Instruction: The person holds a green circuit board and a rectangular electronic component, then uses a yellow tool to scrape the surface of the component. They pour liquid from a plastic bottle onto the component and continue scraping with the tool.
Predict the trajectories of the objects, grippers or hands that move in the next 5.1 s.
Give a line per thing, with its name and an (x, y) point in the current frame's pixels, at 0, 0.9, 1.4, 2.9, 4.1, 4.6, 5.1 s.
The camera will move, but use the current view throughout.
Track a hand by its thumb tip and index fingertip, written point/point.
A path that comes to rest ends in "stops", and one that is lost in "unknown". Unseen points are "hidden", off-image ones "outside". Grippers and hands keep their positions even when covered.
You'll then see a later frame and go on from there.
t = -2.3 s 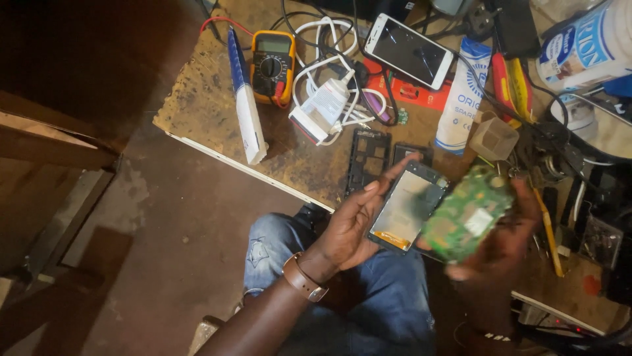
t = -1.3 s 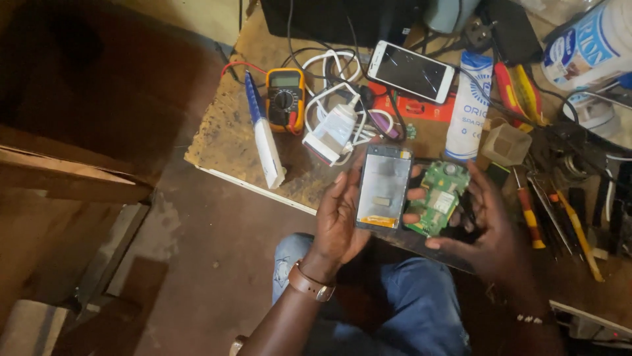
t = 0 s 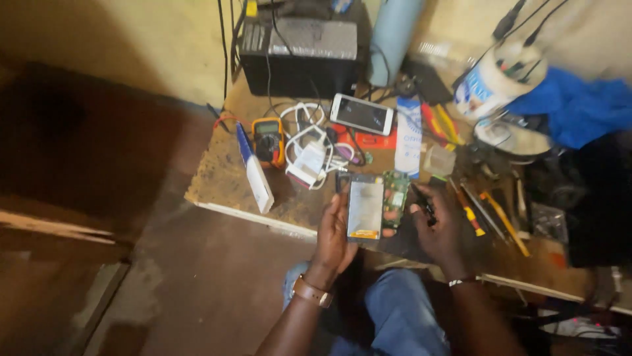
rectangular phone screen assembly: (365, 208) (362, 215) (361, 214) (364, 206) (381, 271) (371, 253) (405, 305)
left hand: (337, 199)/(356, 178) (329, 206)/(355, 187) (330, 207)/(355, 187) (334, 199)/(364, 182) (367, 257)/(393, 245) (353, 249)/(365, 222) (362, 296)/(399, 268)
right hand: (414, 205)/(419, 187) (420, 69)/(441, 89) (427, 84)/(441, 84) (495, 222)/(492, 212) (446, 262)/(441, 248) (436, 255)/(434, 246) (445, 349)/(448, 312)

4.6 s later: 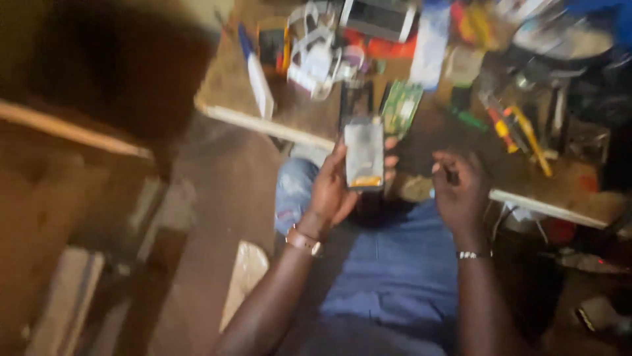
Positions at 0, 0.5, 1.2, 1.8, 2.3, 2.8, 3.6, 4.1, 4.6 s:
rectangular phone screen assembly: (363, 153) (385, 197) (398, 239) (399, 242) (398, 244) (402, 248) (390, 207) (385, 137) (375, 134)
left hand: (344, 147)/(361, 122) (342, 185)/(385, 162) (348, 229)/(395, 186) (352, 245)/(396, 186) (348, 246)/(395, 187) (351, 247)/(401, 189) (395, 242)/(392, 170) (401, 154)/(408, 132) (397, 150)/(392, 135)
right hand: (436, 165)/(436, 155) (419, 239)/(431, 209) (414, 296)/(418, 276) (412, 295)/(427, 275) (416, 292)/(424, 281) (420, 304)/(425, 289) (410, 253)/(419, 232) (416, 178)/(411, 165) (447, 151)/(447, 159)

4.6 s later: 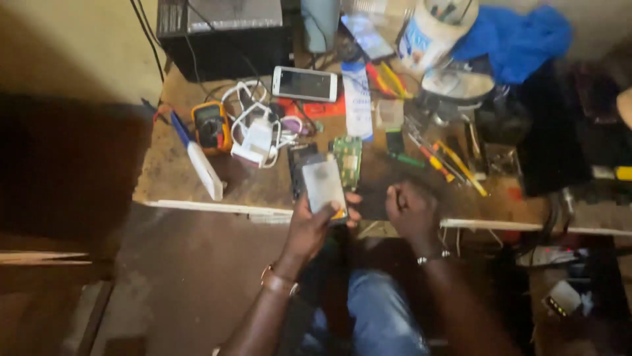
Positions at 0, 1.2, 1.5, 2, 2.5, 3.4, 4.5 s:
rectangular phone screen assembly: (324, 187) (313, 159) (308, 159) stops
left hand: (348, 199)/(340, 183) (333, 179)/(318, 152) (329, 178)/(314, 152) (326, 178)/(314, 154) (325, 179)/(311, 156) (326, 178)/(312, 155) (329, 179)/(313, 166)
right hand: (393, 186)/(395, 192) (395, 160)/(397, 152) (394, 165)/(395, 158) (401, 163)/(399, 161) (400, 162)/(397, 162) (402, 162)/(398, 161) (489, 154)/(483, 153)

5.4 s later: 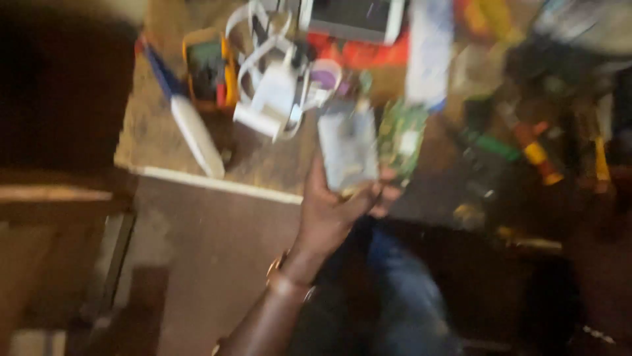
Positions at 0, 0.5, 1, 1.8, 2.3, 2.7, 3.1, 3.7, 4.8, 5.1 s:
rectangular phone screen assembly: (349, 146) (338, 147) (327, 146) (338, 148) (354, 155) (353, 153) (346, 150) (345, 154) (341, 155) (338, 155)
yellow toothbrush tool: (601, 158) (425, 213) (392, 203) (413, 181) (440, 190) (432, 185) (443, 183) (431, 192) (420, 195) (426, 196)
left hand: (379, 189)/(354, 152) (367, 181)/(346, 144) (355, 177)/(352, 147) (365, 175)/(357, 145) (379, 181)/(365, 149) (377, 180)/(362, 151) (373, 177)/(360, 146) (378, 184)/(362, 148) stops
right hand: (592, 197)/(597, 193) (442, 238)/(431, 206) (403, 237)/(398, 201) (440, 216)/(406, 177) (453, 192)/(439, 177) (442, 189)/(434, 175) (449, 187)/(441, 173) (434, 193)/(430, 185) (427, 197)/(421, 187) (433, 197)/(427, 186)

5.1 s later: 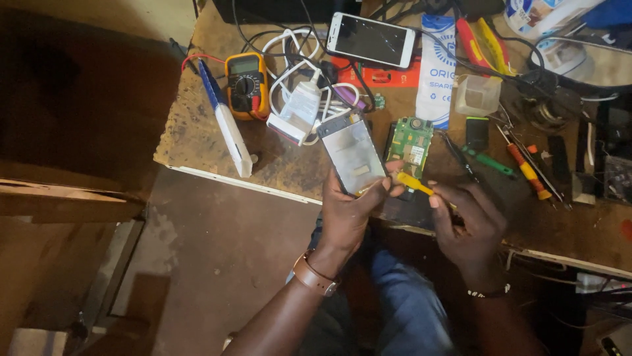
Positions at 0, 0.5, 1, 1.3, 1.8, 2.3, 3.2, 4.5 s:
rectangular phone screen assembly: (353, 154) (352, 154) (390, 171) (389, 184) (388, 189) (385, 191) (380, 192) (371, 188)
yellow toothbrush tool: (431, 192) (424, 197) (499, 175) (458, 144) (444, 139) (449, 137) (562, 163) (475, 150)
left hand: (392, 180)/(369, 156) (388, 178)/(370, 155) (404, 199)/(403, 158) (407, 211)/(402, 162) (400, 203)/(397, 159) (396, 208)/(406, 170) (386, 194)/(405, 182) (347, 168)/(375, 136)
right hand: (437, 193)/(431, 184) (428, 198)/(426, 191) (468, 177)/(475, 168) (427, 156)/(427, 155) (420, 159)/(416, 168) (421, 162)/(416, 163) (517, 170)/(513, 144) outside

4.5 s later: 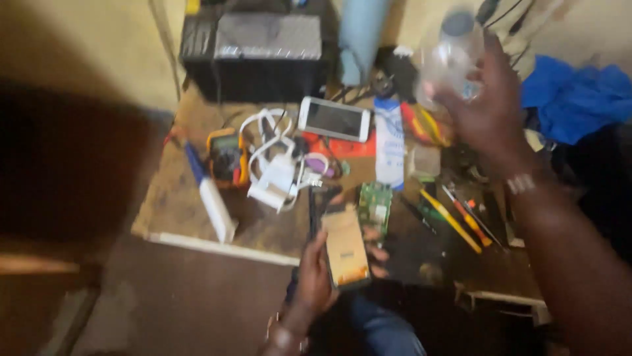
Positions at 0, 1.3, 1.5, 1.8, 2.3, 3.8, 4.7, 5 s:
rectangular phone screen assembly: (346, 246) (340, 218) stops
clear plastic bottle: (450, 67) (440, 228) (432, 218) (424, 202) (420, 194) (423, 202) (520, 205) (448, 217)
left hand: (324, 230)/(345, 199) (365, 248)/(368, 214) (363, 244)/(367, 227) (363, 245)/(364, 237) stops
right hand: (433, 84)/(461, 33) (436, 252)/(430, 219) (432, 246)/(418, 214) (427, 229)/(400, 204) (422, 218)/(393, 202) (429, 219)/(402, 205) (506, 219)/(542, 186) (435, 238)/(464, 219)

